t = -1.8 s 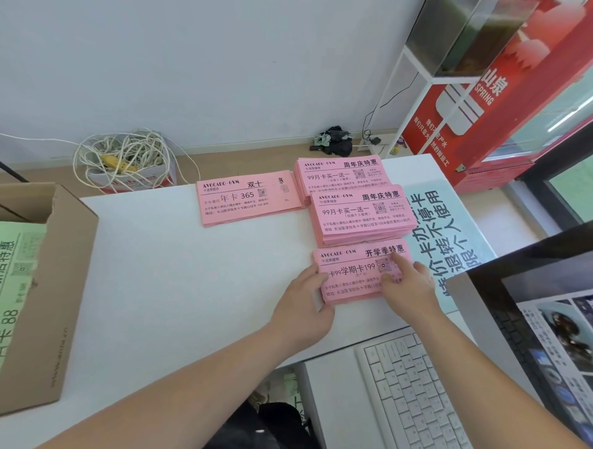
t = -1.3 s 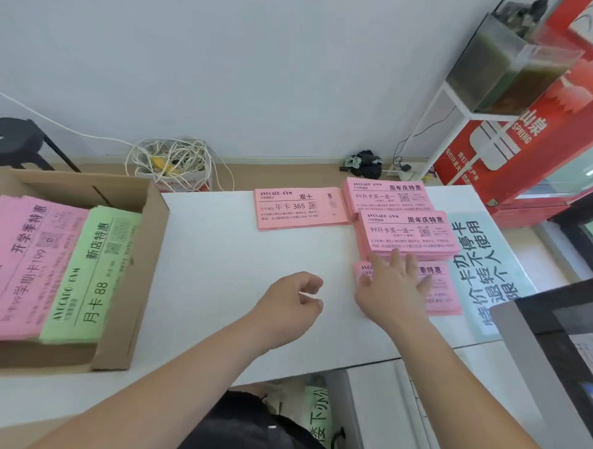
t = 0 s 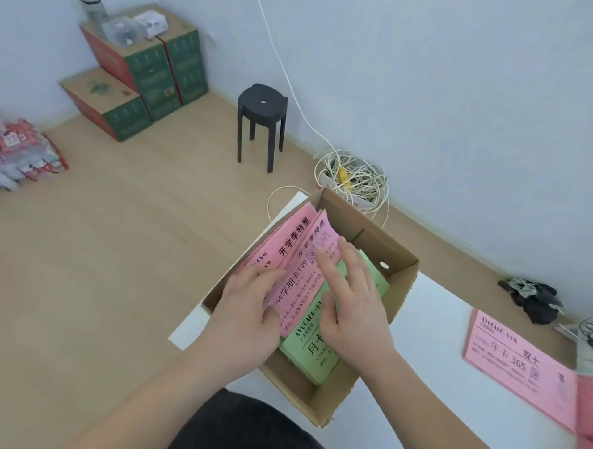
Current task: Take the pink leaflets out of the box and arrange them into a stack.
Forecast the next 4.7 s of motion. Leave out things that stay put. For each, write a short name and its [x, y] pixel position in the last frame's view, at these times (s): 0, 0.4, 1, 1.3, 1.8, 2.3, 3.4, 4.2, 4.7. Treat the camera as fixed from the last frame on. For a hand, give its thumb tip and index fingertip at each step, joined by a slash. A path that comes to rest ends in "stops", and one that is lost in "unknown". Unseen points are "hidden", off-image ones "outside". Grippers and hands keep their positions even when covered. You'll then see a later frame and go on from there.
pink semester-card leaflet bundle: [301, 273] [311, 286] [309, 284] [307, 282] [317, 268] [323, 257] [505, 414] [511, 434] [519, 443]
left hand: [268, 305]/[288, 269] [251, 313]/[271, 285] [257, 313]/[268, 275] [257, 301]/[264, 270] [275, 339]/[308, 311] [305, 313]/[308, 293] [457, 374]/[485, 380] [443, 394]/[464, 386] [477, 413]/[453, 376]
right hand: [330, 295]/[319, 248] [324, 303]/[313, 276] [312, 291]/[308, 270] [313, 289]/[310, 271] [317, 291]/[305, 259] [324, 288]/[311, 261] [545, 420]/[538, 405] outside/[559, 446] outside

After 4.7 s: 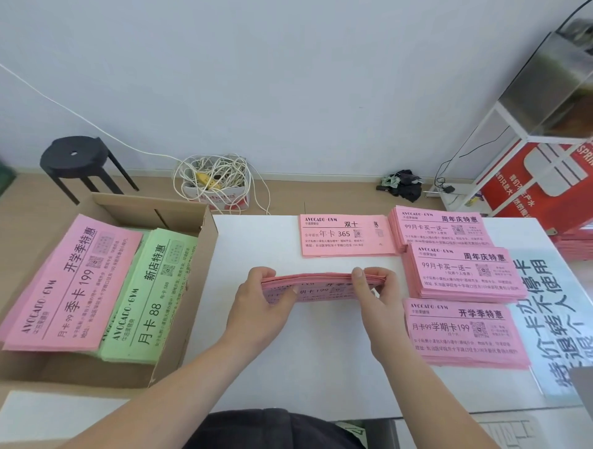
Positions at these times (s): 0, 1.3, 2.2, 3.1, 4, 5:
pink semester-card leaflet bundle: [322, 286] [322, 275] [449, 342] [444, 337] [444, 334] [464, 314]
left hand: [296, 287]/[275, 274] [268, 275]/[272, 267] [430, 325]/[423, 327] [421, 341]/[430, 325] [402, 341]/[410, 322] [40, 335]/[67, 311]
right hand: [355, 269]/[363, 270] [356, 282]/[356, 272] [519, 340]/[525, 314] [467, 366]/[503, 299] [478, 370]/[493, 304] [135, 278]/[116, 270]

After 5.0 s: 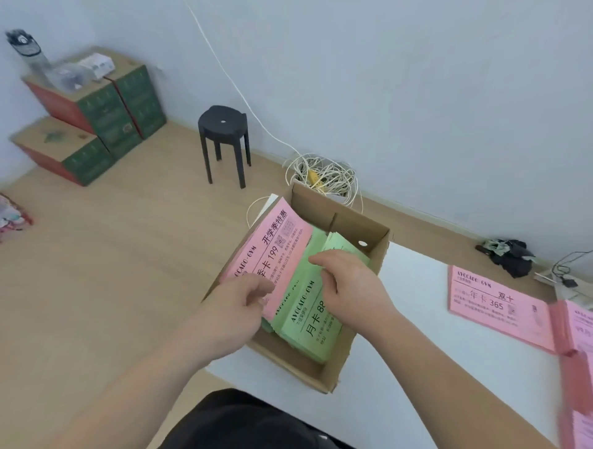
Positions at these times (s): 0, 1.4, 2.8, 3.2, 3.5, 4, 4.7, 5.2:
pink season-card leaflet bundle: [269, 257] [274, 246] [367, 224] [492, 349] [488, 381] [476, 378] [463, 390] [460, 392]
left hand: [257, 296]/[277, 284] [264, 306]/[281, 280] [327, 234]/[339, 203] [448, 357]/[470, 338] [448, 373]/[454, 351] [432, 351]/[438, 346] [438, 420]/[456, 344] [433, 423]/[441, 340]
right hand: [328, 276]/[310, 261] [289, 260]/[292, 252] [404, 231]/[425, 208] [550, 378]/[560, 370] [539, 418]/[551, 399] [538, 401]/[535, 401] [486, 447]/[490, 350] [487, 438]/[490, 355]

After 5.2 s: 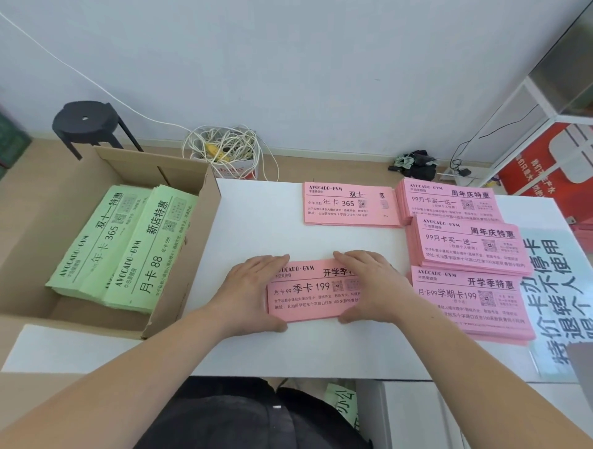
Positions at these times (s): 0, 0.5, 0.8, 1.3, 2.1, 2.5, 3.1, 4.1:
pink season-card leaflet bundle: [315, 290] [315, 292] [315, 292] [317, 295] [374, 216] [452, 184] [452, 198] [448, 198]
left hand: [288, 325]/[287, 251] [287, 299]/[282, 253] [286, 303]/[282, 262] [287, 309]/[285, 259] [320, 204]/[340, 194] [406, 172]/[425, 162] [418, 190]/[412, 171] [407, 264]/[410, 251]
right hand: [337, 318]/[335, 247] [333, 301]/[332, 258] [338, 296]/[339, 250] [334, 296]/[340, 254] [431, 220]/[424, 219] [505, 192]/[494, 192] [494, 200]/[506, 195] [512, 275]/[538, 259]

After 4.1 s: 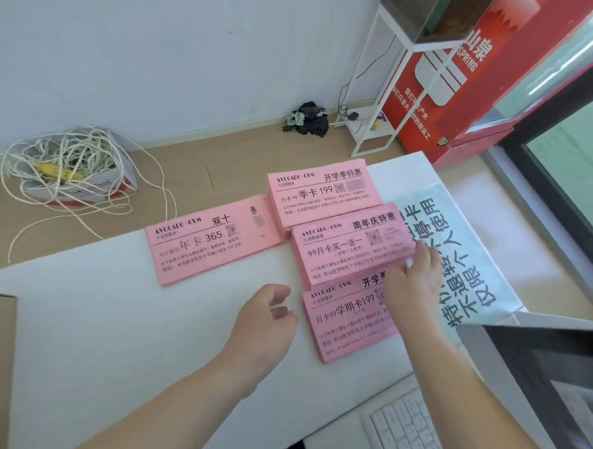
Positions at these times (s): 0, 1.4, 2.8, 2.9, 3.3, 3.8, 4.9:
pink semester-card leaflet bundle: [352, 319] [273, 338] [230, 340] [229, 340] [240, 318] [323, 190] [330, 197]
left hand: [291, 309]/[292, 286] [225, 364]/[228, 316] [144, 373]/[145, 337] [143, 372]/[149, 347] [150, 333]/[152, 300] [269, 173]/[268, 166] [286, 196]/[279, 190]
right hand: [398, 270]/[418, 240] [312, 353]/[325, 306] [275, 355]/[271, 331] [274, 357]/[270, 334] [286, 331]/[285, 284] [365, 170]/[370, 142] [365, 171]/[376, 150]

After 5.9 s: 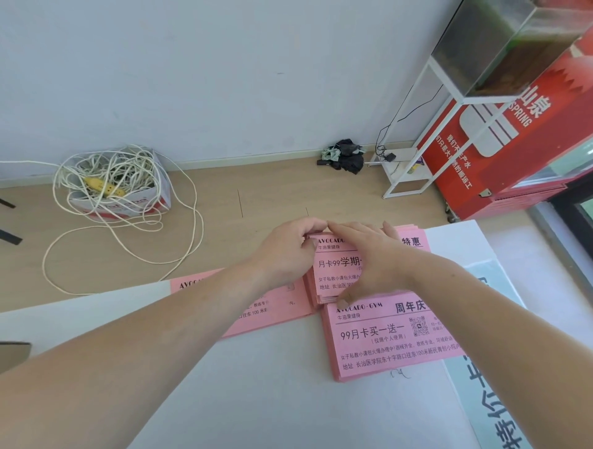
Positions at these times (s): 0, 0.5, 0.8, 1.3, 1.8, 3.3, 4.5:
pink semester-card leaflet bundle: [357, 265] [366, 267] [370, 268] [380, 264] stops
pink 365 annual-card leaflet stack: [258, 305] [258, 305] [258, 305] [249, 298] [230, 339] outside outside
left hand: [312, 240]/[331, 228] [329, 320]/[321, 235] [327, 307]/[320, 237] [250, 321]/[247, 253] [220, 386]/[226, 308] outside/[178, 441] outside
right hand: [334, 301]/[329, 217] [332, 248]/[326, 225] [336, 248]/[328, 228] [296, 257]/[280, 234] [229, 371]/[229, 300] outside/[264, 384] [276, 432]/[257, 420]

